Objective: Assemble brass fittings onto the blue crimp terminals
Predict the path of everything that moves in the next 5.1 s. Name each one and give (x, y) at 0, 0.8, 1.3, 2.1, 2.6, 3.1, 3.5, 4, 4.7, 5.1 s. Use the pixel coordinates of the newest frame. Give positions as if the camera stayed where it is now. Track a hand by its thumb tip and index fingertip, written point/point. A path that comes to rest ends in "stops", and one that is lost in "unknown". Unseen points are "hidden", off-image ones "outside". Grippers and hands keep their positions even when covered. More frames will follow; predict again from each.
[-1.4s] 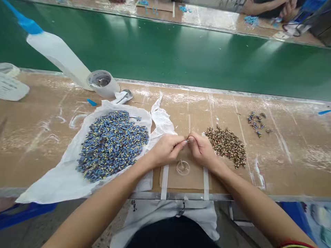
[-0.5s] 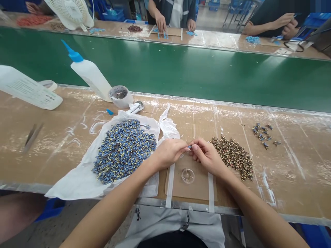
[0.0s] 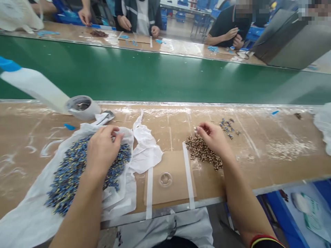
blue crimp terminal: hidden hidden hidden hidden (161, 149) (164, 154) (166, 156) (166, 160) (164, 154) (165, 154)
left hand: (124, 134)/(121, 131) (120, 133)/(118, 133) (117, 130)/(112, 132) (162, 146)/(159, 147) (163, 147)/(164, 148) (167, 154)/(166, 154) (168, 158)/(167, 160) (167, 162)/(166, 168) (163, 156)/(164, 158) (164, 157)/(164, 158)
right hand: (198, 129)/(198, 132) (232, 117)/(227, 121) (191, 132)/(192, 137) (187, 137)/(188, 143) (170, 160)/(174, 166) (167, 158)/(166, 158) (169, 156)/(169, 157) (169, 159)/(166, 160) (167, 173)/(169, 172) (165, 176)/(168, 177)

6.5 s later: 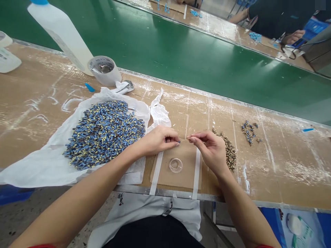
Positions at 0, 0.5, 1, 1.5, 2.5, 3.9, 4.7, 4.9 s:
thin wooden toothpick: (186, 139) (184, 139) (184, 140) (187, 140) (176, 163) stops
small brass fitting: hidden hidden hidden hidden hidden hidden (192, 128) (184, 133)
left hand: (178, 144)/(176, 147) (177, 145)/(177, 147) (176, 144)/(178, 147) (176, 144)/(178, 146) (177, 142)/(177, 144) (176, 139)/(176, 142) (177, 138)/(178, 140) (176, 138)/(175, 142)
right hand: (192, 139)/(192, 139) (190, 141)/(190, 142) (190, 142)/(190, 143) (195, 142)/(195, 143) (206, 130)/(205, 131) (201, 127)/(199, 129) (193, 131)/(192, 129) (184, 137)/(184, 135)

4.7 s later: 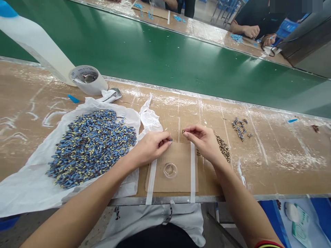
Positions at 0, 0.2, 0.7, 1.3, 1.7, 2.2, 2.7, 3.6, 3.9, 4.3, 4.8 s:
blue crimp terminal: (171, 141) (171, 141) (172, 142) (172, 143) (172, 145) (172, 150) (173, 144) (174, 140) (173, 141) (172, 142) (173, 145)
small brass fitting: (184, 132) (176, 138) (173, 140) (173, 141) (173, 144) (173, 148) (175, 141) (177, 137) (176, 138) (175, 140) (174, 142)
left hand: (169, 143)/(171, 145) (169, 143)/(169, 147) (170, 145)/(168, 149) (170, 145)/(169, 149) (170, 147)/(166, 152) (170, 153)/(166, 158) (170, 145)/(167, 150) (169, 142)/(170, 145) (170, 143)/(170, 146) (170, 143)/(169, 147) (170, 146)/(166, 152)
right hand: (184, 134)/(184, 133) (176, 141)/(176, 140) (175, 142)/(175, 141) (175, 144)/(176, 144) (173, 147)/(177, 148) (173, 152)/(178, 153) (175, 143)/(178, 144) (179, 139)/(181, 140) (176, 141)/(178, 142) (175, 143)/(178, 144) (174, 146)/(178, 148)

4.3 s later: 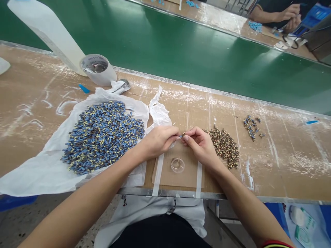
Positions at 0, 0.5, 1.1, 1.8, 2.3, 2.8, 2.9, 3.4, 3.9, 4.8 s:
left hand: (178, 137)/(177, 141) (178, 140)/(174, 146) (177, 141)/(174, 146) (180, 138)/(177, 145) (181, 141)/(175, 149) (179, 145)/(175, 151) (179, 145)/(176, 152) (182, 141)/(178, 150) (180, 143)/(176, 151) (181, 140)/(175, 148)
right hand: (184, 138)/(186, 139) (183, 141)/(186, 143) (182, 143)/(187, 144) (187, 137)/(189, 138) (187, 136)/(188, 148) (183, 142)/(184, 151) (183, 142)/(184, 151) (188, 136)/(187, 148) (183, 140)/(183, 148) (190, 136)/(188, 147)

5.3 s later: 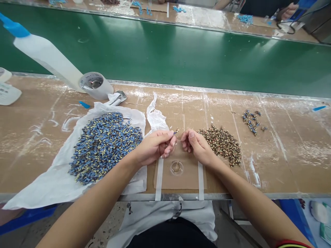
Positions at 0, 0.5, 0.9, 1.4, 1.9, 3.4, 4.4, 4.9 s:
blue crimp terminal: (174, 134) (178, 140) hidden hidden hidden hidden hidden hidden
thin wooden toothpick: (177, 165) (177, 165) (177, 165) (177, 165) (177, 165) (177, 166) (182, 159) (187, 141)
small brass fitting: (177, 130) (181, 138) hidden hidden hidden hidden hidden hidden
blue crimp terminal: hidden hidden hidden hidden (147, 118) (175, 138) (178, 142) (181, 145)
left hand: (175, 133)/(173, 146) (180, 138)/(172, 152) (145, 116)/(144, 123) (130, 122)/(129, 122) (146, 120)/(148, 119) (175, 139)/(178, 138) (178, 144)/(180, 142) (182, 147)/(183, 146)
right hand: (189, 132)/(182, 142) (179, 143)/(176, 140) (211, 123)/(210, 122) (253, 111)/(250, 112) (232, 114)/(230, 116) (177, 164)/(179, 165) (184, 155)/(184, 157) (192, 140)/(192, 141)

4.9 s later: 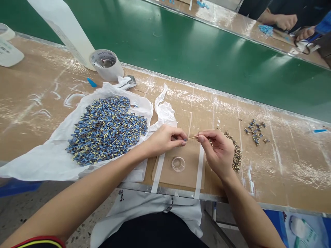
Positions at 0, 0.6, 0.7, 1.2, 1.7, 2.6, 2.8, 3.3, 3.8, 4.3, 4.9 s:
thin wooden toothpick: (193, 138) (191, 139) (191, 139) (191, 138) (191, 140) (177, 161) stops
small brass fitting: hidden hidden hidden hidden hidden hidden hidden hidden (193, 134) (189, 137) (189, 141)
left hand: (187, 144)/(188, 143) (185, 144)/(189, 143) (185, 144)/(189, 143) (184, 144)/(187, 144) (184, 144)/(187, 144) (184, 143)/(186, 142) (185, 143)/(186, 143) (185, 142)/(186, 141) (186, 139)/(186, 140) (185, 140)/(186, 142) (183, 142)/(181, 147)
right hand: (200, 137)/(200, 139) (197, 140)/(197, 141) (197, 140)/(196, 141) (196, 140)/(196, 142) (197, 140)/(196, 143) (204, 138)/(200, 137) (209, 130)/(206, 128) (203, 133)/(204, 136) (193, 137)/(194, 136) (191, 140)/(191, 140) (188, 144)/(191, 146)

